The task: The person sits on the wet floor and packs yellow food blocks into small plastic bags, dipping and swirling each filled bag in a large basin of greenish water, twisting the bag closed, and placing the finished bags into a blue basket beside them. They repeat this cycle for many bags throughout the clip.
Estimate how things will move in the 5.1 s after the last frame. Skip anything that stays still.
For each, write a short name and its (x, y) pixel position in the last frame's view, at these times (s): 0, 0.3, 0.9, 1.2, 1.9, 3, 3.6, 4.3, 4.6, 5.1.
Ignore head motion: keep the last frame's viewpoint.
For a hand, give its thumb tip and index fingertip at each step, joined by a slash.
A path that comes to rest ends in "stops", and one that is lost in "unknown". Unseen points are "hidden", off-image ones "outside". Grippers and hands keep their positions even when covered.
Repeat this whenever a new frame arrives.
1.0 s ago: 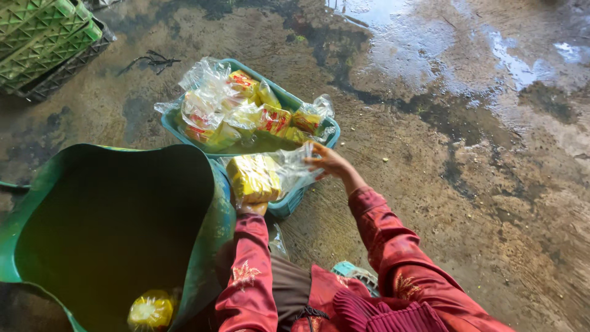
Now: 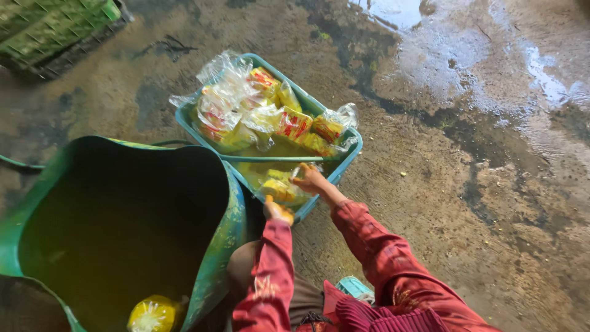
clear plastic bag of yellow food blocks: (280, 188) (282, 184) (300, 173) (312, 171) (328, 188) (372, 195) (369, 196) (289, 193) (272, 188) (263, 169)
left hand: (266, 187)/(280, 183) (309, 216)/(316, 215) (305, 206)/(308, 203) (326, 203)/(333, 195) (322, 173)/(336, 161) (346, 182)/(353, 177) (328, 189)/(331, 182) (267, 193)/(285, 174) (246, 191)/(263, 175) (240, 167)/(253, 146)
right hand: (287, 172)/(297, 169) (332, 153)/(328, 159) (293, 136)/(303, 143) (308, 124)/(304, 125) (456, 191)/(446, 186) (402, 201)/(372, 181) (396, 198)/(373, 184) (358, 173)/(360, 170) (341, 160)/(343, 156) (337, 141)/(332, 134)

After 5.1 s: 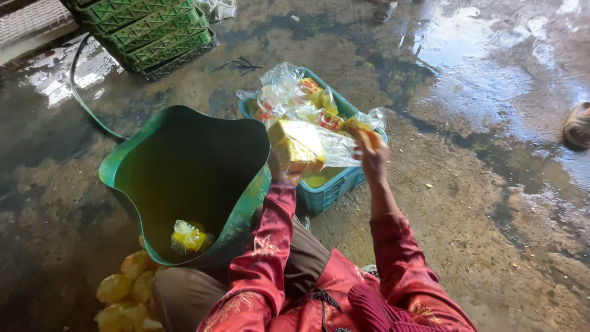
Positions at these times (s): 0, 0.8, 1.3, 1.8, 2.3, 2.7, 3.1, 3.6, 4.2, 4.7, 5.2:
clear plastic bag of yellow food blocks: (299, 147) (374, 158) (384, 156) (314, 131) (310, 134) (292, 127) (192, 128) (213, 183) (232, 199) (231, 212) (229, 202)
left hand: (281, 140)/(294, 128) (332, 139)/(335, 140) (319, 121)/(318, 111) (291, 128)/(304, 117) (286, 136)/(298, 125) (279, 135)/(283, 121) (167, 152)/(179, 124) (187, 147)/(169, 138) (207, 178)/(213, 170) (226, 205)/(230, 196) unknown
right hand: (362, 131)/(360, 128) (403, 154)/(377, 141) (416, 150)/(390, 136) (351, 115)/(346, 113) (375, 123)/(375, 116) (358, 136)/(335, 142) (237, 48)/(235, 38) (181, 172)/(180, 168) (236, 166)/(232, 159) (231, 198)/(227, 187) (231, 208)/(220, 191)

